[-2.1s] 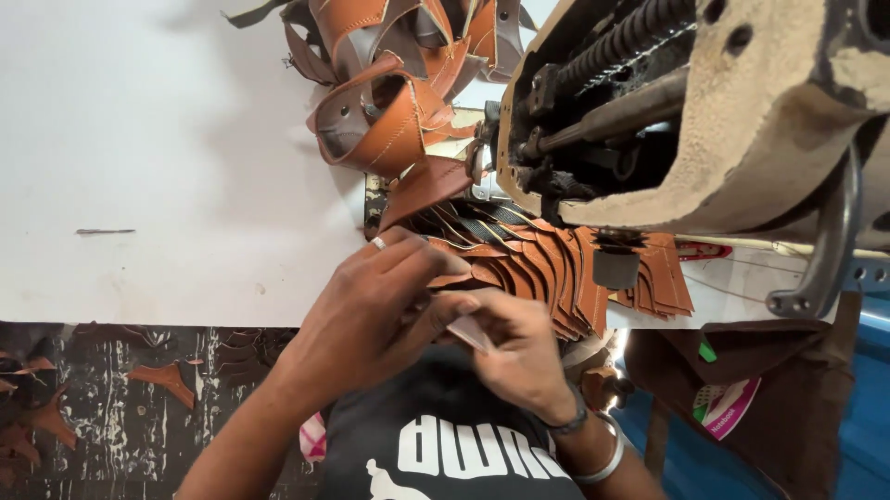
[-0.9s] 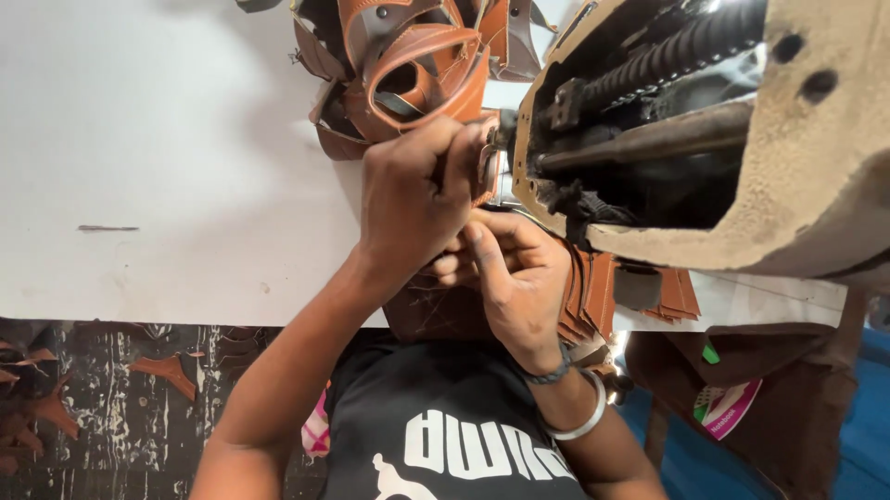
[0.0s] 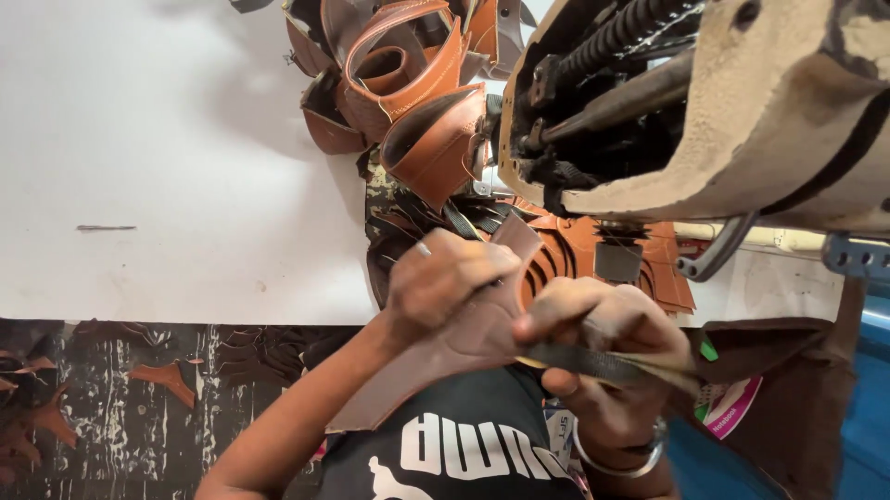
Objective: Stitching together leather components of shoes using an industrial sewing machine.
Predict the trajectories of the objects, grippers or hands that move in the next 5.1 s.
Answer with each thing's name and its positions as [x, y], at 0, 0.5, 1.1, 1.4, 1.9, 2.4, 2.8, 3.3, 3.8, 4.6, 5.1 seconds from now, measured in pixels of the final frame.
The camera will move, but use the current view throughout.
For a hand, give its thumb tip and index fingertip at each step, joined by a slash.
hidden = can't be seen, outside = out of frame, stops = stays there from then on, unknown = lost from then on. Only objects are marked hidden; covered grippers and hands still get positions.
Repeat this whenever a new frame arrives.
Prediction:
tan leather sandal upper: [459, 340] [375, 124] [378, 73] [400, 36] [372, 207] [420, 195] [468, 228] [460, 205] [470, 112] [399, 137] [399, 137]
tan leather sandal upper: hidden hidden hidden hidden hidden hidden hidden hidden hidden [531, 307] [378, 146]
left hand: [505, 268]/[507, 254] [453, 203]/[440, 186] [461, 158]/[452, 144] [461, 113]/[445, 101] [414, 198]/[445, 216] [468, 309]/[458, 302] [460, 209]/[455, 223] [451, 169]/[463, 160] [461, 99]/[447, 134] [505, 277]/[509, 250] [433, 207]/[430, 209]
right hand: [552, 360]/[583, 334] [474, 253]/[488, 222] [477, 219]/[488, 211] [476, 209]/[482, 202] [416, 327]/[412, 282] [469, 336]/[454, 299] [458, 267]/[450, 280] [453, 248]/[446, 261] [460, 222]/[445, 214] [575, 306]/[586, 290] [478, 273]/[493, 231]

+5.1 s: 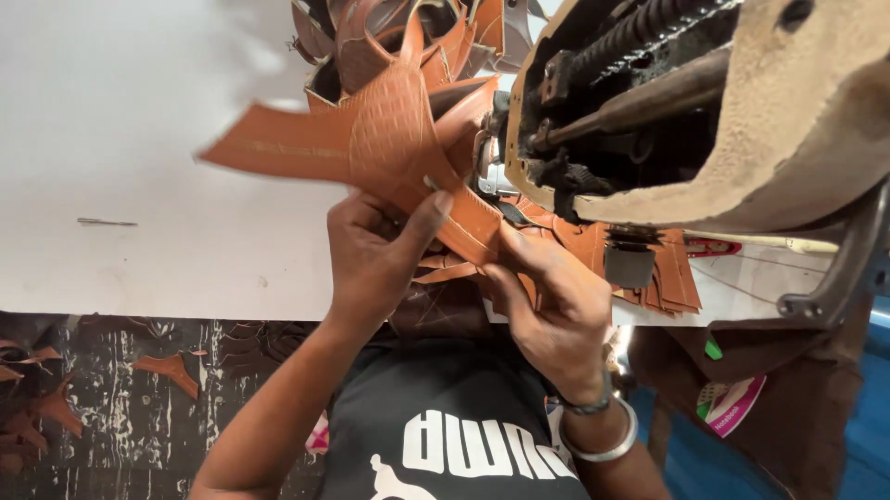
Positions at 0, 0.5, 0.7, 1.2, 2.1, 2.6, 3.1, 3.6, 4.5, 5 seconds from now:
tan leather sandal upper: [387, 139] [376, 84] [388, 71] [400, 31] [318, 148] [389, 218] [443, 198] [464, 222] [456, 135] [452, 154]
left hand: [442, 203]/[439, 205] [456, 170]/[440, 156] [461, 164]/[447, 152] [466, 101]/[451, 89] [414, 162]/[433, 169] [542, 349]/[541, 326] [480, 257]/[471, 256] [454, 187]/[445, 205] [462, 144]/[443, 141] [467, 318]/[430, 326]
right hand: [488, 270]/[505, 227] [471, 242]/[487, 203] [481, 230]/[488, 209] [484, 210]/[490, 184] [428, 300]/[421, 263] [440, 368]/[434, 325] [489, 262]/[491, 269] [448, 270]/[440, 276] [516, 261]/[545, 223] [497, 291]/[520, 241]

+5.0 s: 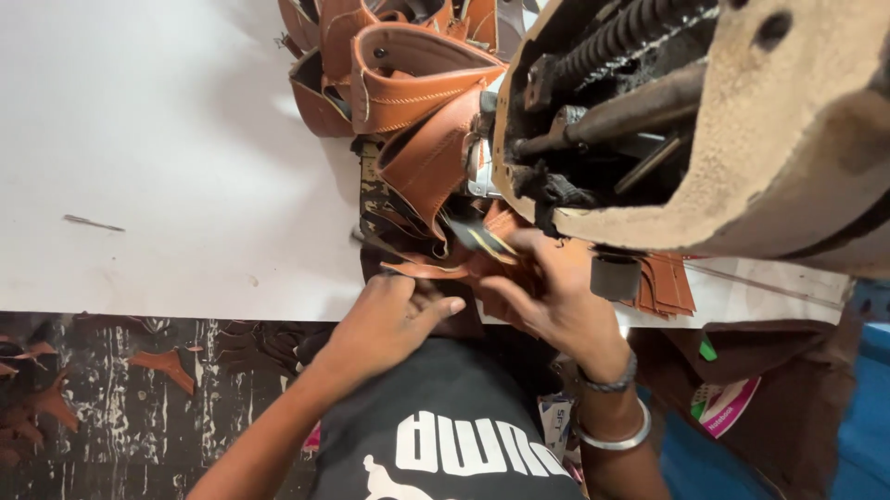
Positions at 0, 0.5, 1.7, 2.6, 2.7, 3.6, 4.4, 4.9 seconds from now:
tan leather sandal upper: [487, 243] [487, 294] [599, 291] [341, 138] [342, 128] [362, 55] [360, 223] [418, 248]
left hand: [457, 317]/[420, 325] [535, 293]/[525, 261] [528, 338]/[503, 267] [430, 233]/[435, 251] [429, 221]/[438, 227] [444, 168]/[448, 168] [404, 216]/[438, 237] [354, 177]/[342, 158]
right hand: [487, 290]/[510, 238] [541, 298]/[562, 262] [584, 320]/[664, 259] [477, 258]/[488, 236] [467, 257]/[482, 231] [473, 232]/[475, 207] [430, 326]/[431, 306] [400, 355]/[399, 270]

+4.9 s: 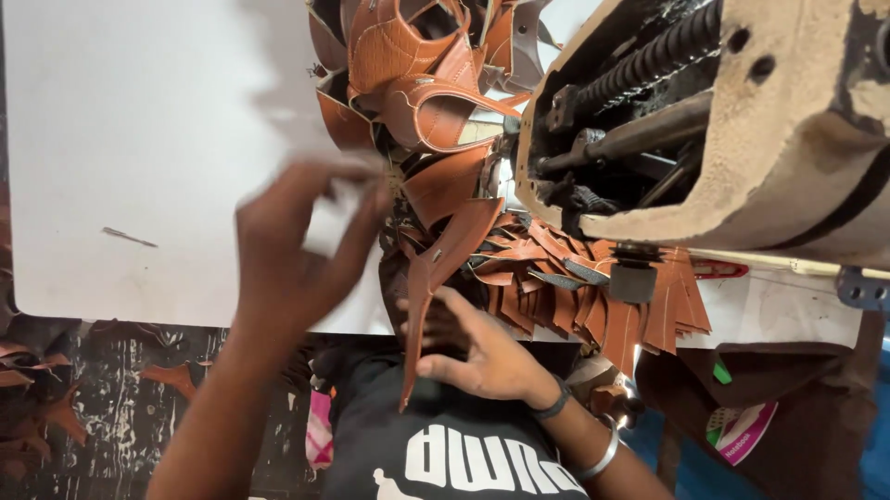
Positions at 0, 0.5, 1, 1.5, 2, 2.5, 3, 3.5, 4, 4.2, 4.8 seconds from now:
tan leather sandal upper: [438, 264] [450, 268] [463, 271] [445, 270] [420, 228] [435, 232] [438, 222] [457, 216] [476, 242] stops
tan leather sandal upper: hidden hidden [464, 43] [464, 43] [464, 43] [465, 43] [701, 270] hidden hidden hidden hidden
bunch of stitched leather uppers: [396, 49] [400, 37] [340, 9] [365, 22] hidden hidden hidden hidden hidden hidden hidden
left hand: [390, 197]/[379, 179] outside outside [353, 215]/[347, 214] [463, 347]/[441, 337] [481, 367]/[465, 351] [476, 372]/[477, 339] [497, 275]/[487, 273] [482, 244]/[473, 216] [470, 223]/[457, 184] [445, 185]/[472, 165]
right hand: [419, 365]/[419, 285] [438, 350]/[427, 342] [464, 350]/[460, 336] [489, 372]/[475, 345] [593, 230]/[585, 213] [464, 58]/[482, 11] [676, 256]/[676, 254] [573, 325]/[549, 313] [487, 273]/[474, 281] [485, 274]/[469, 281] [483, 263]/[468, 254]

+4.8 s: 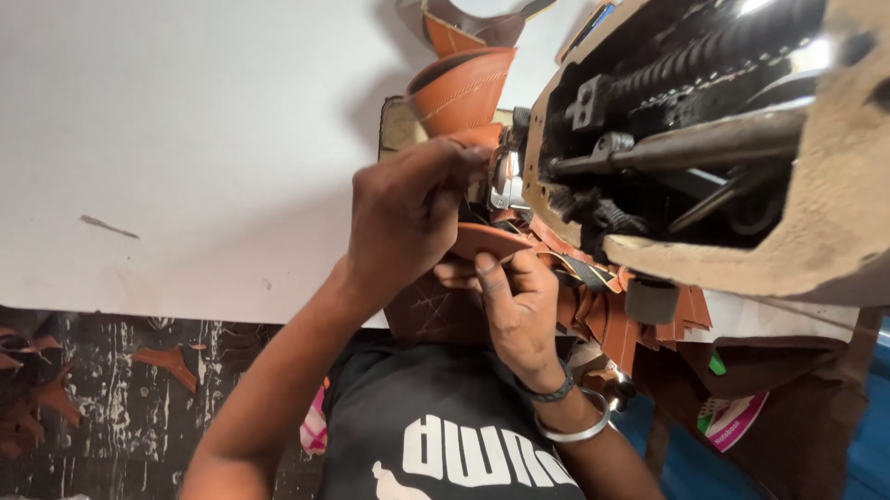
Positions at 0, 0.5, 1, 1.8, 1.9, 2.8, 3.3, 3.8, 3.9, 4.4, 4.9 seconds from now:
tan leather sandal upper: [480, 239] [475, 251] [480, 226] [482, 219] [482, 219] [467, 139] [459, 148] stops
tan leather sandal upper: hidden hidden hidden hidden hidden hidden hidden [535, 363] [462, 358] [387, 118] [401, 65]
left hand: [445, 176]/[477, 155] [458, 174]/[469, 164] [469, 199]/[459, 203] [474, 186]/[469, 181] [475, 184]/[469, 180] [469, 158]/[458, 135] [513, 287]/[530, 270] [518, 298]/[534, 265] [506, 295]/[517, 266] [465, 209]/[459, 183] [471, 176]/[466, 157]
right hand: [483, 259]/[467, 249] [470, 265]/[455, 246] [480, 250]/[471, 265] [466, 251]/[461, 263] [456, 255]/[457, 257] [575, 309]/[601, 286] [580, 293]/[610, 262] [622, 387]/[618, 356] [563, 391]/[578, 337] [483, 261]/[500, 237] [481, 239]/[495, 224]

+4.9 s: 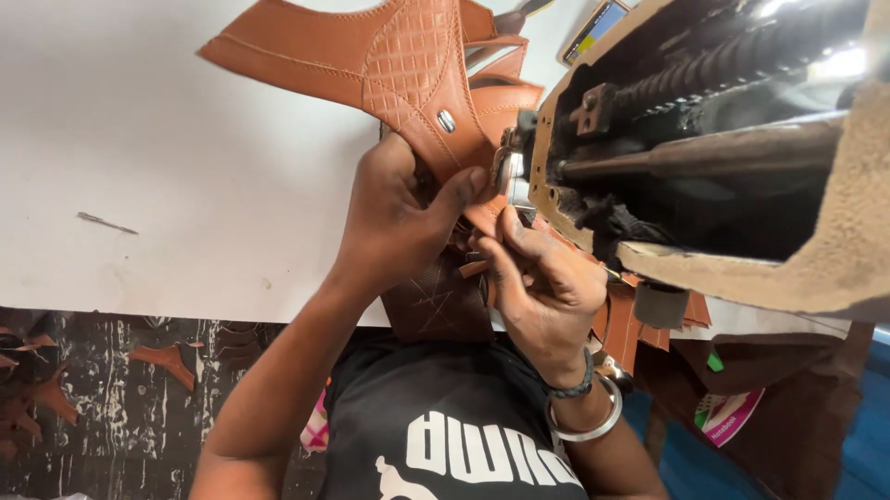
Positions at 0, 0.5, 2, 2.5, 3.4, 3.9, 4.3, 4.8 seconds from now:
tan leather sandal upper: [410, 62] [449, 31] [489, 231] [489, 211] [461, 145] stops
tan leather sandal upper: hidden hidden hidden hidden hidden [456, 323] [392, 125] [410, 80]
left hand: [479, 173]/[473, 155] [494, 108]/[476, 103] [480, 202]/[483, 196] [483, 166]/[481, 179] [500, 228]/[491, 224] [507, 268]/[493, 248] [477, 214]/[477, 188] [484, 174]/[482, 161]
right hand: [489, 237]/[503, 222] [469, 255]/[469, 234] [473, 278]/[469, 277] [468, 252]/[467, 256] [655, 293]/[656, 284] [529, 339]/[561, 308] [500, 260]/[512, 233] [504, 241]/[514, 208]

